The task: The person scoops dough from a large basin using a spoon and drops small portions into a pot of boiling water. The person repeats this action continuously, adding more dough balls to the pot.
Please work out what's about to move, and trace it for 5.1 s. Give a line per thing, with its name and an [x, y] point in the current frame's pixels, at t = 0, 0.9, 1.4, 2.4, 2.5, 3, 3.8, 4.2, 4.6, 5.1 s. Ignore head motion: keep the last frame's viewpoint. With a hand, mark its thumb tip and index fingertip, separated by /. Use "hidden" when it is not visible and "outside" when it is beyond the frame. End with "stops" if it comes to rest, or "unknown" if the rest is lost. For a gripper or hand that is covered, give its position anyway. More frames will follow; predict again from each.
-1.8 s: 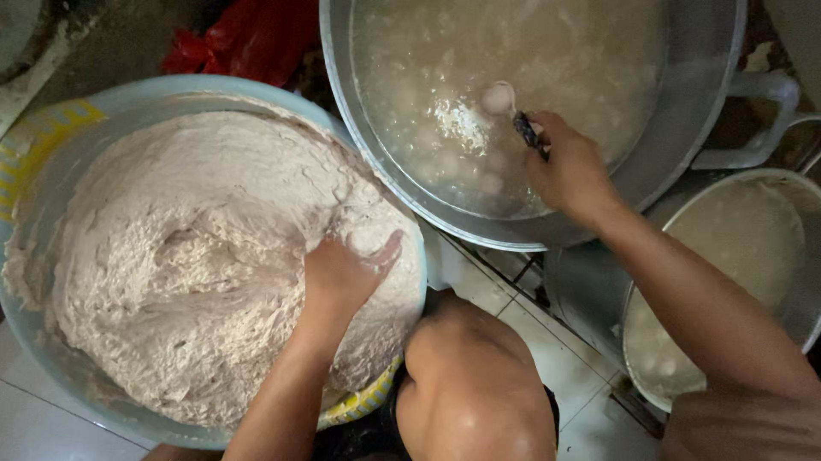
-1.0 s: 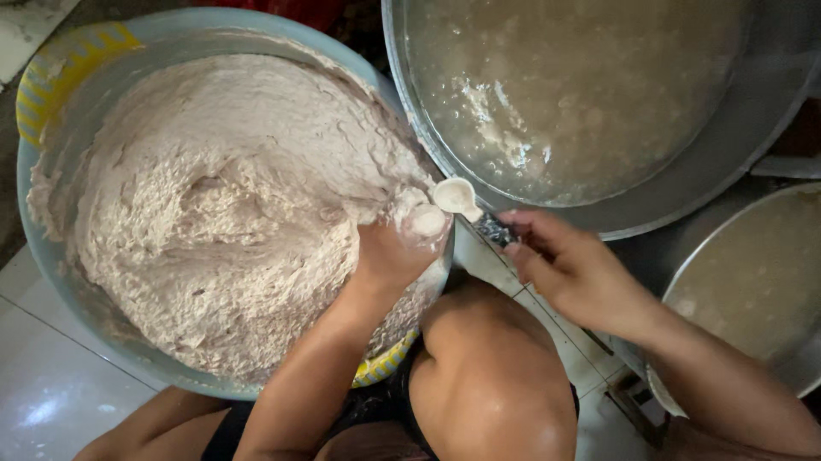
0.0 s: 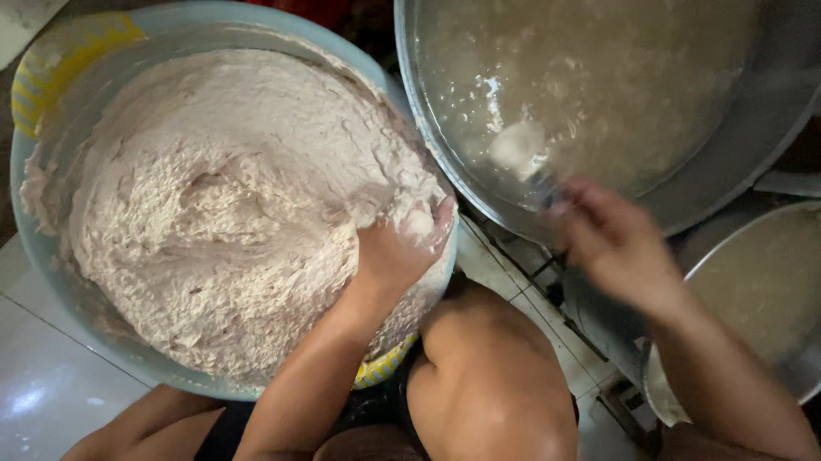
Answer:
small white spoon with black handle: [535, 175] [614, 79] [643, 68] [510, 198] [543, 177] [482, 230] [558, 74] [588, 61] [462, 225] [540, 149]
left hand: [444, 201]/[426, 199] [453, 287]/[382, 225] [415, 186]/[366, 202] [435, 210]/[385, 225] [445, 210]/[393, 201] [445, 214]/[433, 197] [420, 211]/[389, 198] [426, 196]/[409, 183] [433, 213]/[423, 197] [446, 210]/[411, 212]
right hand: [561, 215]/[550, 189] [610, 111]/[619, 78] [639, 116]/[660, 79] [540, 233]/[523, 209] [561, 209]/[554, 181] [508, 263]/[498, 221] [561, 109]/[569, 73] [587, 107]/[593, 81] [493, 259]/[485, 221] [557, 187]/[552, 146]

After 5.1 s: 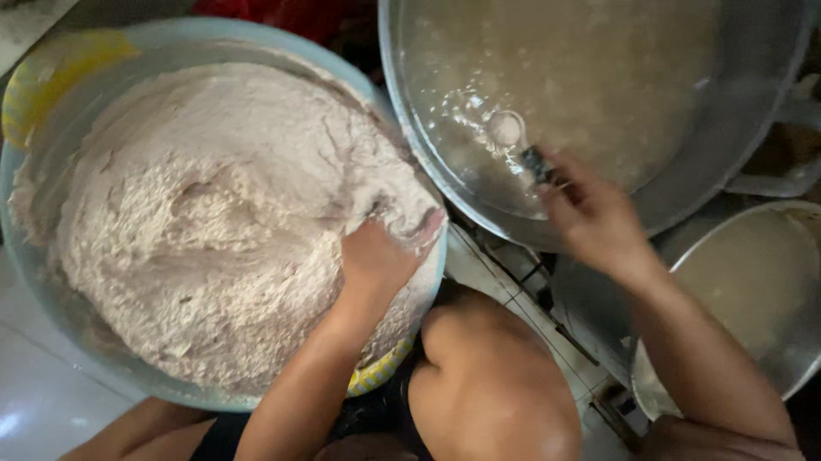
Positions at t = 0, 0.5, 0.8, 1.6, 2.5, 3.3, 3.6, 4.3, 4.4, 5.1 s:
small white spoon with black handle: [527, 154] [459, 237] [462, 235] [470, 236] [547, 57] [447, 226] [446, 218] [454, 224] [448, 232] [514, 59]
left hand: [439, 213]/[405, 216] [435, 220]/[423, 206] [435, 230]/[412, 209] [435, 232]/[420, 206] [406, 211]/[361, 234] [424, 216]/[413, 199] [428, 222]/[391, 206] [426, 217]/[404, 196] [422, 220]/[415, 198] [411, 205]/[368, 242]
right hand: [545, 189]/[539, 150] [484, 267]/[472, 229] [490, 264]/[473, 232] [500, 266]/[490, 230] [544, 85]/[565, 53] [476, 261]/[463, 222] [480, 240]/[464, 218] [481, 256]/[470, 216] [474, 264]/[463, 223] [520, 98]/[526, 64]

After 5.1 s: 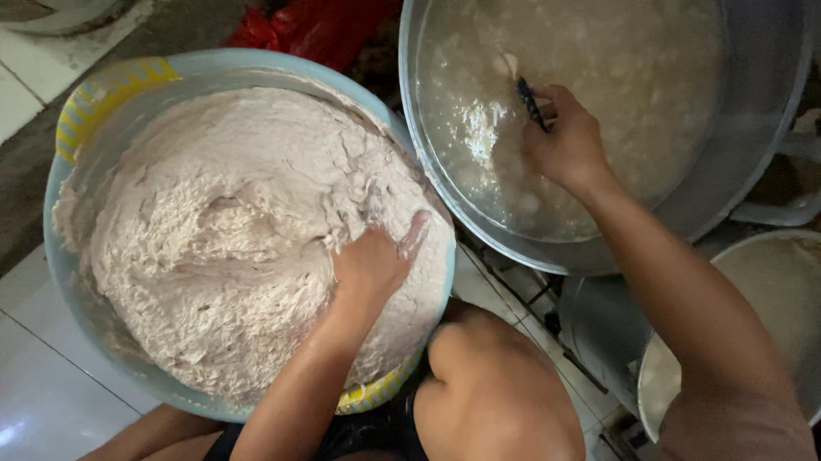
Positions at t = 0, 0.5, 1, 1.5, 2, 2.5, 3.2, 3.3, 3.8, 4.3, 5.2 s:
small white spoon with black handle: [522, 87] [532, 108] [447, 234] [510, 110] [452, 237] [496, 127] [452, 244] [452, 242] [500, 85] [515, 94] [496, 125]
left hand: [421, 222]/[378, 256] [421, 199]/[414, 197] [431, 217]/[421, 212] [434, 207]/[424, 203] [438, 230]/[425, 211] [451, 221]/[429, 204] [438, 243]/[428, 220] [428, 229]/[412, 224] [334, 165]/[302, 194] [420, 186]/[411, 181] [438, 204]/[415, 205]
right hand: [528, 123]/[534, 92] [547, 151]/[543, 140] [480, 261]/[466, 232] [527, 144]/[524, 112] [478, 263]/[467, 230] [516, 159]/[511, 121] [480, 270]/[467, 240] [479, 263]/[461, 240] [511, 114]/[508, 93] [535, 135]/[532, 123] [517, 157]/[514, 122]

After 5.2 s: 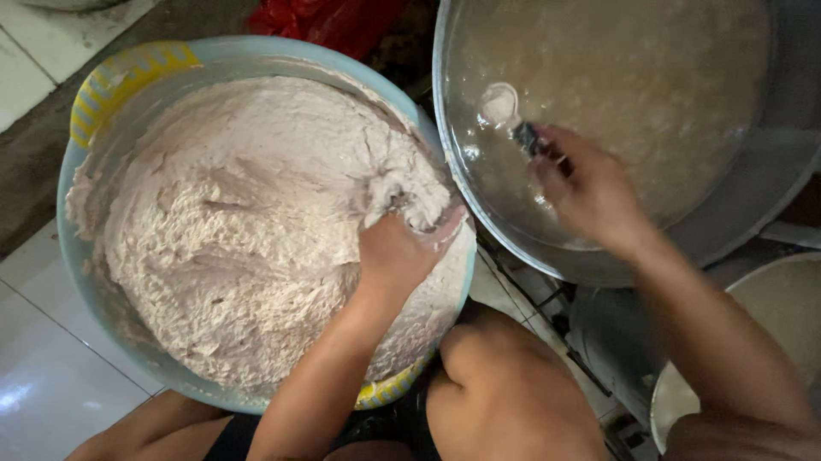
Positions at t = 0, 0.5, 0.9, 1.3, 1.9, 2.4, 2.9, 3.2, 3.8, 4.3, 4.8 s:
small white spoon with black handle: [520, 129] [470, 221] [473, 197] [532, 114] [458, 237] [547, 89] [474, 237] [462, 244] [652, 127] [708, 324] outside
left hand: [458, 208]/[433, 207] [440, 211]/[427, 199] [449, 220]/[420, 213] [443, 208]/[431, 197] [445, 224]/[430, 207] [456, 221]/[439, 211] [448, 229]/[435, 206] [437, 238]/[418, 226] [467, 305]/[409, 258] [397, 257]/[331, 257] [378, 242]/[316, 240]
right hand: [540, 163]/[539, 127] [498, 257]/[488, 217] [506, 227]/[488, 194] [547, 158]/[542, 131] [487, 269]/[473, 241] [564, 122]/[567, 82] [503, 275]/[495, 234] [485, 272]/[471, 245] [646, 157]/[665, 129] [678, 362]/[699, 342] outside

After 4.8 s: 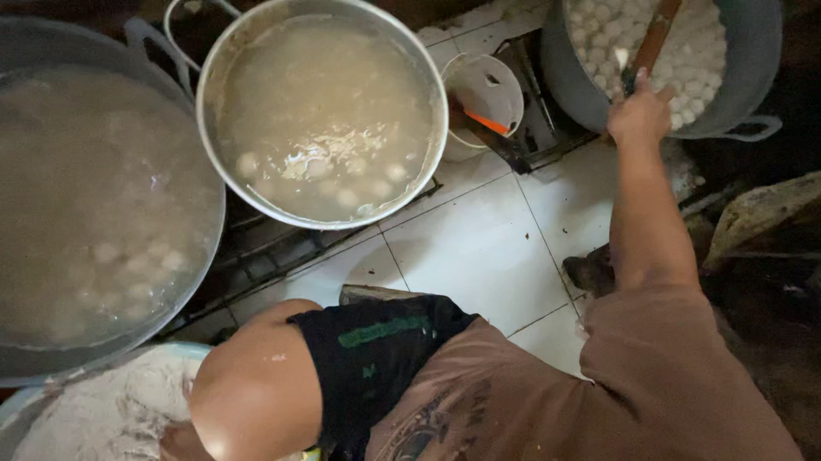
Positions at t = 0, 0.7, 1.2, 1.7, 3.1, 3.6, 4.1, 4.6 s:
small white spoon with black handle: [625, 72] [657, 125] [693, 112] [696, 149] [525, 75] [323, 64] [188, 290] [194, 320]
wooden-handled skimmer ladle: [659, 26] [639, 92] [679, 136] [660, 123] hidden hidden hidden hidden
left hand: [201, 381]/[193, 431] [201, 385]/[192, 425] [202, 388]/[190, 425] [203, 394]/[191, 425] [253, 411]/[208, 446] [164, 362]/[179, 397] [173, 329]/[165, 335] [222, 324]/[215, 336]
right hand: [613, 73]/[652, 39] [617, 126]/[612, 130] [648, 148]/[665, 133] [673, 138]/[652, 135] [518, 81]/[547, 64] [338, 84]/[333, 59] [202, 277]/[191, 274] [211, 309]/[194, 305]

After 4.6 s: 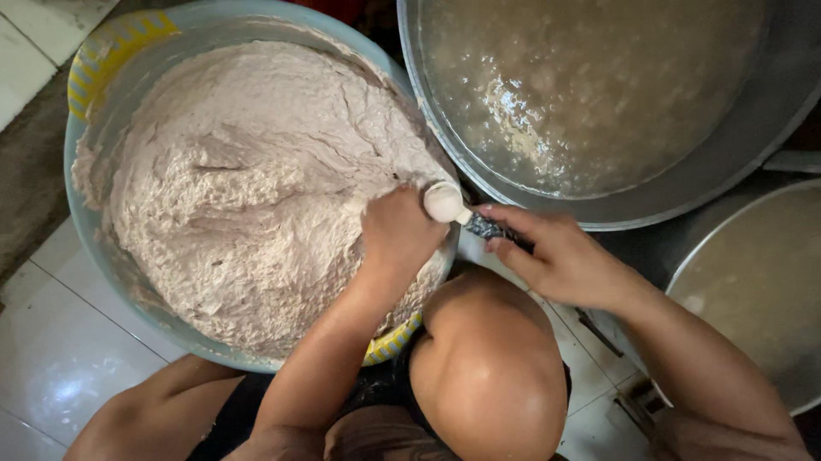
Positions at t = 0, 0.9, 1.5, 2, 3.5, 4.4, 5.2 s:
small white spoon with black handle: [470, 220] [495, 216] [599, 156] [488, 221] [454, 183] [457, 178] [488, 143]
left hand: [442, 215]/[422, 205] [457, 205]/[440, 194] [462, 199]/[431, 195] [462, 212]/[449, 188] [443, 178]/[428, 169] [440, 163]/[429, 149] [436, 158]/[418, 146]
right hand: [496, 247]/[481, 210] [529, 253]/[516, 215] [609, 191]/[620, 151] [514, 256]/[503, 217] [485, 208]/[469, 182] [489, 208]/[480, 173] [520, 167]/[511, 141]

